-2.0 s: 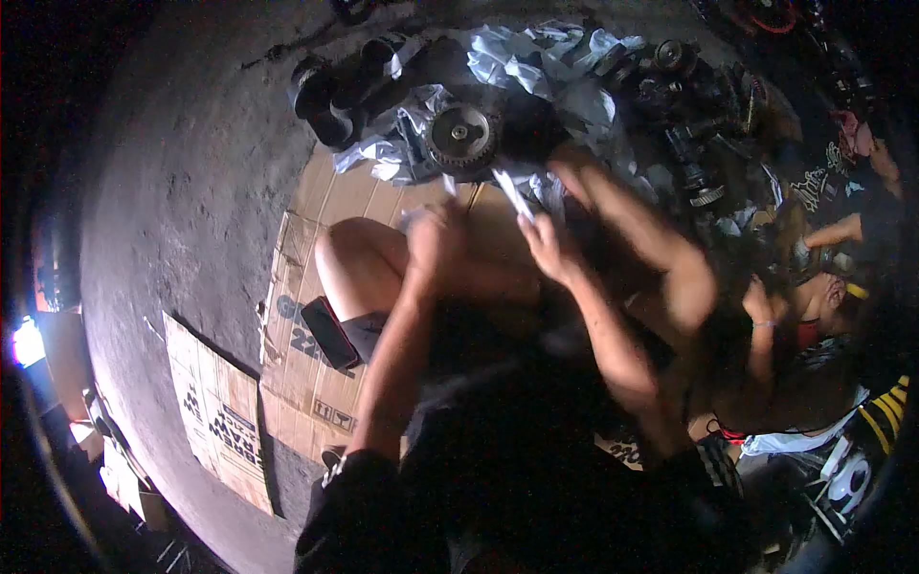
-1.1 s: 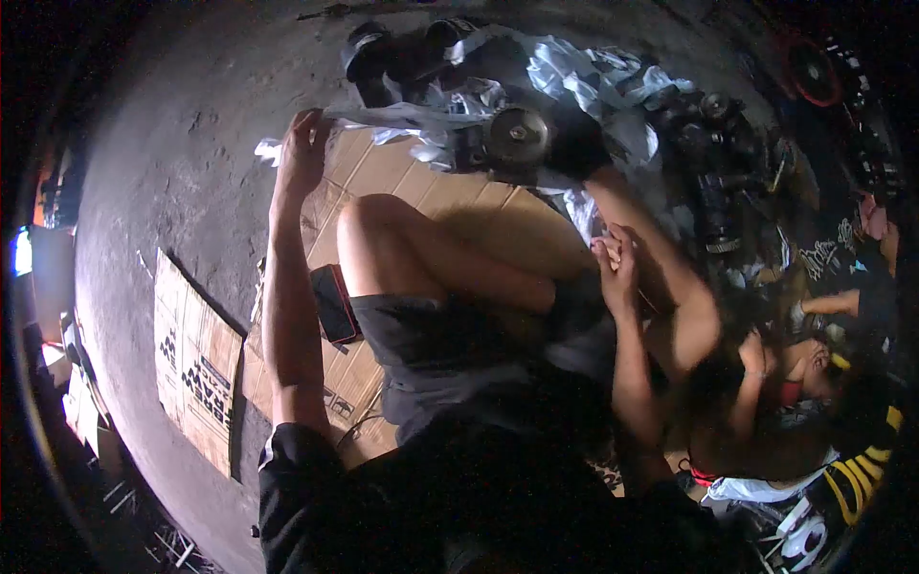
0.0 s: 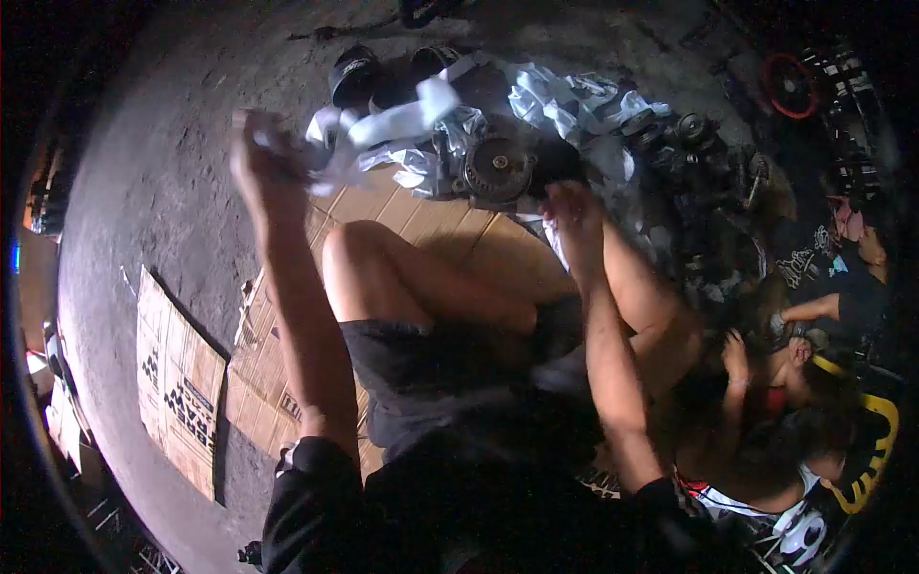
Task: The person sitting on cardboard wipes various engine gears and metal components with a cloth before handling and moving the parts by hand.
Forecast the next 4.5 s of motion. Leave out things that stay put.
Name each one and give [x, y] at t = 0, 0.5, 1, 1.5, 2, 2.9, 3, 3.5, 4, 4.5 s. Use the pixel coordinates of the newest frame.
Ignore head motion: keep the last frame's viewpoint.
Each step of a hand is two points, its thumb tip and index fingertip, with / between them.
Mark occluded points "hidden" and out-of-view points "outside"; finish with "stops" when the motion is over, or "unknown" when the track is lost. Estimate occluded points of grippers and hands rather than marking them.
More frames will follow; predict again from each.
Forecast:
metal engine assembly with gear: [492, 168] [497, 171] [495, 169] outside hidden hidden hidden hidden hidden hidden
long white cloth strip: [366, 132] [416, 162] [416, 162] [435, 87] [444, 118] [450, 131] stops
crumpled white cloth: [572, 108] [572, 108] [572, 108] [572, 108] [572, 108] [553, 159] [573, 152] [587, 166] [681, 198] [626, 236]
left hand: [237, 116]/[269, 115] [448, 165]/[448, 196] [432, 145]/[442, 185] outside [317, 18]/[340, 32] [402, 220]/[418, 188] [374, 208]/[390, 184] [370, 306]/[333, 296] [335, 307]/[295, 299] [316, 311]/[265, 308]
right hand: [557, 189]/[549, 192] [537, 135]/[538, 150] [537, 138]/[536, 145] outside [632, 235]/[619, 230] [589, 201]/[584, 179] [594, 201]/[589, 180] [659, 200]/[644, 183] [740, 258]/[732, 236] [711, 258]/[706, 237]

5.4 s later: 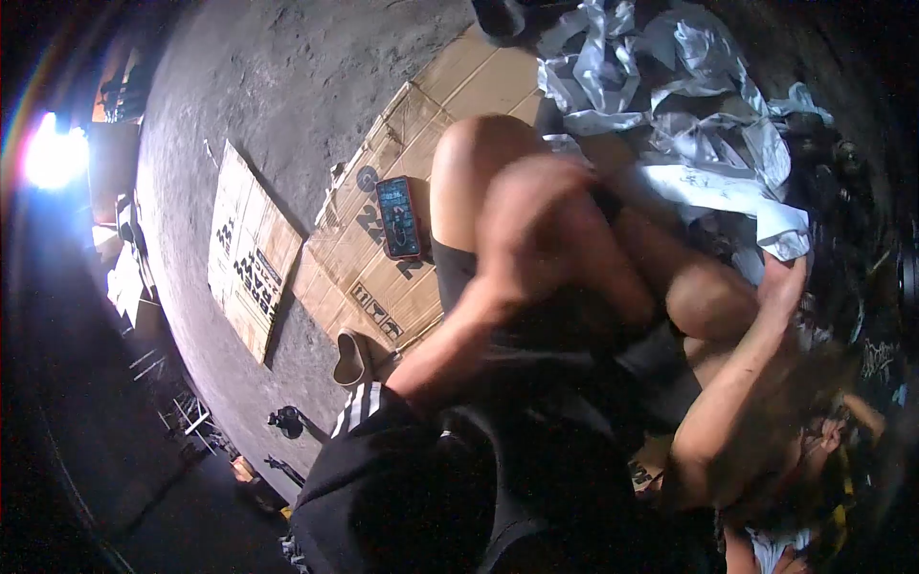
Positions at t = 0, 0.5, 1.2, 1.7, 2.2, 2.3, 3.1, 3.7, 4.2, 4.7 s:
long white cloth strip: [592, 69] [592, 69] [592, 69] [592, 69] [617, 37] [613, 38] [609, 37] [604, 41] [601, 28] [604, 26]
crumpled white cloth: [725, 194] [723, 195] [690, 184] [683, 142] [700, 150] [697, 149] [700, 144] [694, 146] [694, 140] [693, 135]
left hand: [562, 218]/[559, 176] [413, 210]/[371, 191] [404, 183]/[365, 156] [607, 130]/[603, 93] [597, 147]/[583, 122] [588, 151]/[581, 126] [593, 140]/[595, 112] [579, 100]/[573, 98] [573, 49]/[587, 42] [605, 44]/[608, 35]
right hand: [796, 244]/[785, 224] [798, 249]/[788, 226] [742, 239]/[752, 220] [728, 222]/[738, 216] [719, 223]/[733, 214] [716, 220]/[729, 209] [718, 221]/[737, 209] [709, 220]/[720, 209] [707, 224]/[714, 209] [705, 226]/[713, 214]

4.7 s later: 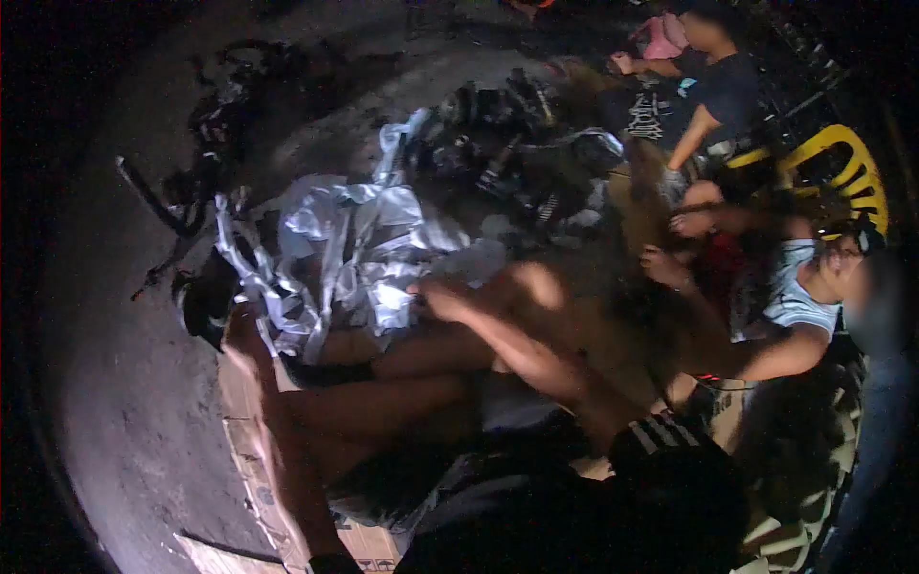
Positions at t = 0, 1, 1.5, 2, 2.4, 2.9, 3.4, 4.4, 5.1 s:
long white cloth strip: [261, 280] [256, 267] [253, 263] [269, 282] stops
crumpled white cloth: [376, 258] [384, 257] [377, 262] [445, 264] stops
left hand: [250, 313]/[248, 305] [301, 315]/[296, 304] [301, 312]/[298, 302] [443, 275]/[432, 259] [446, 264]/[423, 246] [448, 260]/[424, 245] [446, 263]/[422, 248] [438, 262]/[421, 250] [428, 379]/[418, 351]
right hand: [415, 308]/[414, 293] [412, 306]/[413, 288] [410, 309]/[413, 293] [492, 108]/[488, 115] [488, 78]/[507, 69] [497, 94]/[507, 97] [504, 78]/[515, 83] [330, 158]/[328, 157] [347, 327]/[336, 315]

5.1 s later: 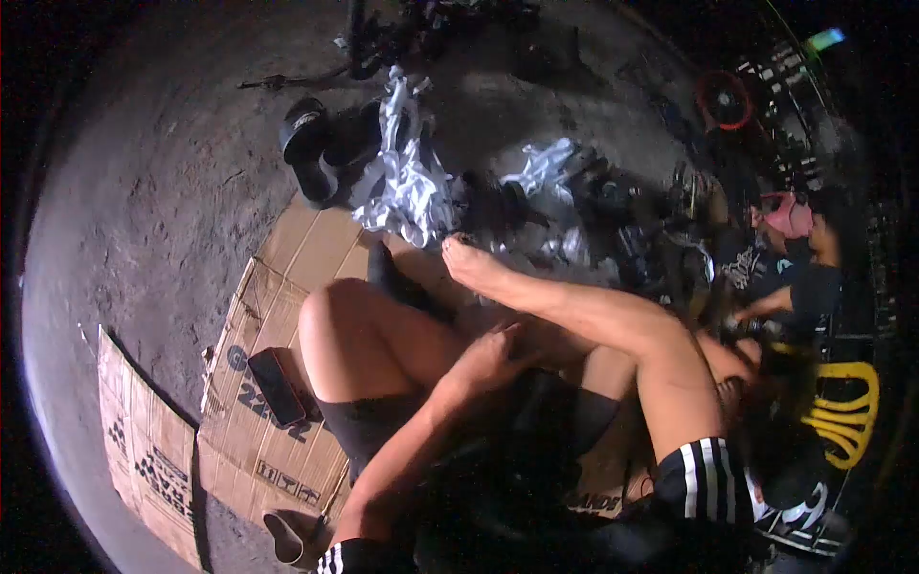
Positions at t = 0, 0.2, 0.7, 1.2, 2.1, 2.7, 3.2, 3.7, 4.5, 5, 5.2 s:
left hand: [536, 355]/[536, 326] [522, 387]/[516, 361] [504, 377]/[499, 361] [498, 382]/[497, 370] [496, 382]/[496, 368] [497, 381]/[498, 364] [504, 371]/[498, 364] [504, 373]/[501, 366] [504, 374]/[501, 366] [510, 371]/[505, 363] [504, 376]/[501, 367]
right hand: [459, 263]/[457, 246] [449, 261]/[450, 246] [458, 288]/[463, 268] [464, 281]/[466, 264] [407, 177]/[420, 167] [522, 247]/[524, 244] [547, 291]/[550, 280] [543, 283]/[551, 273] stops

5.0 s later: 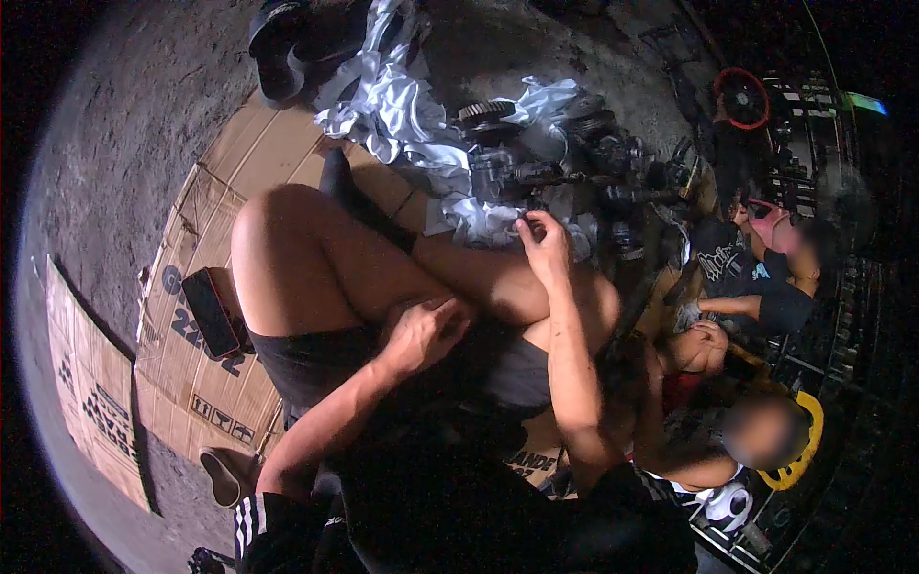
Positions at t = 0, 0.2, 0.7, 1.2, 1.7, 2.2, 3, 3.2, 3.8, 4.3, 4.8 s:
metal engine assembly with gear: [498, 158] [498, 158] [498, 158] [533, 161] [554, 168] [536, 161] [549, 180] [548, 188] [533, 184] [526, 186] [538, 187]
left hand: [470, 324]/[464, 312] [462, 327]/[459, 317] [474, 303]/[468, 297] [499, 199]/[488, 163] [536, 205]/[512, 167] [478, 151]/[477, 134] [574, 107]/[538, 94] [573, 132]/[536, 112] [564, 137]/[544, 90] [557, 145]/[540, 96] [563, 148]/[542, 102]
right hand: [519, 221]/[530, 215] [519, 221]/[529, 215] [540, 210]/[546, 204] [561, 181]/[562, 167] [561, 180]/[562, 174] [533, 206]/[539, 194] [485, 217]/[513, 194] [497, 220]/[516, 201] [555, 211]/[567, 163] [571, 170]/[549, 166] [567, 204]/[574, 164]

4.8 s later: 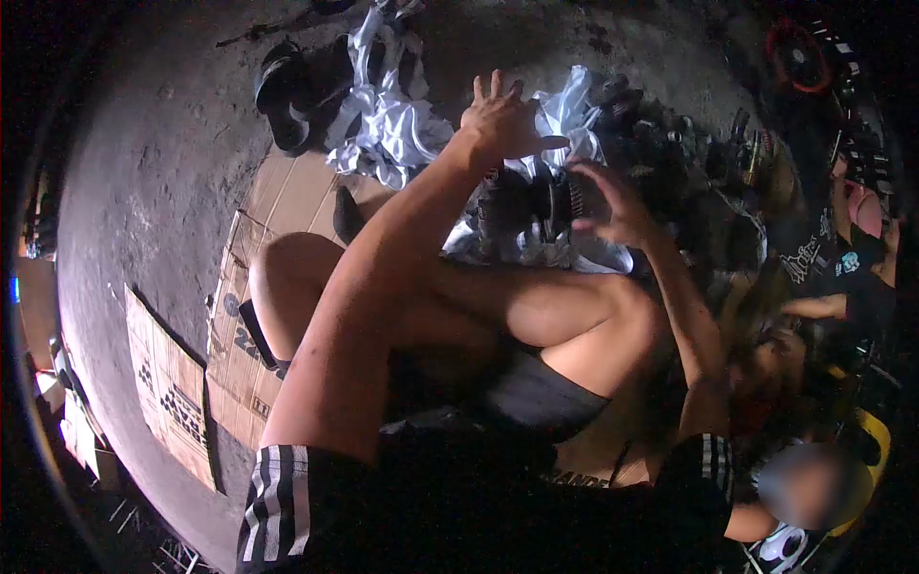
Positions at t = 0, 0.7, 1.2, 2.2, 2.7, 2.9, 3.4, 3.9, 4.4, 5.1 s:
metal engine assembly with gear: [523, 204] [514, 190] [510, 187] [506, 178] [501, 211] [534, 225] [521, 215] [511, 222] [473, 237] [487, 223]
left hand: [564, 147]/[538, 98] [552, 137]/[530, 97] [541, 135]/[526, 91] [488, 134]/[478, 119] [516, 144]/[543, 136] [593, 195]/[579, 167] [578, 161]/[570, 136] [543, 157]/[545, 141] [492, 136]/[491, 126] [503, 147]/[501, 132]
right hand: [583, 213]/[581, 164] [584, 213]/[568, 167] [621, 255]/[615, 237] [562, 143]/[561, 142] [555, 235]/[572, 229] [553, 258]/[581, 248] [581, 254]/[592, 203] [568, 257]/[571, 199] [526, 289]/[526, 220] [535, 288]/[560, 223]

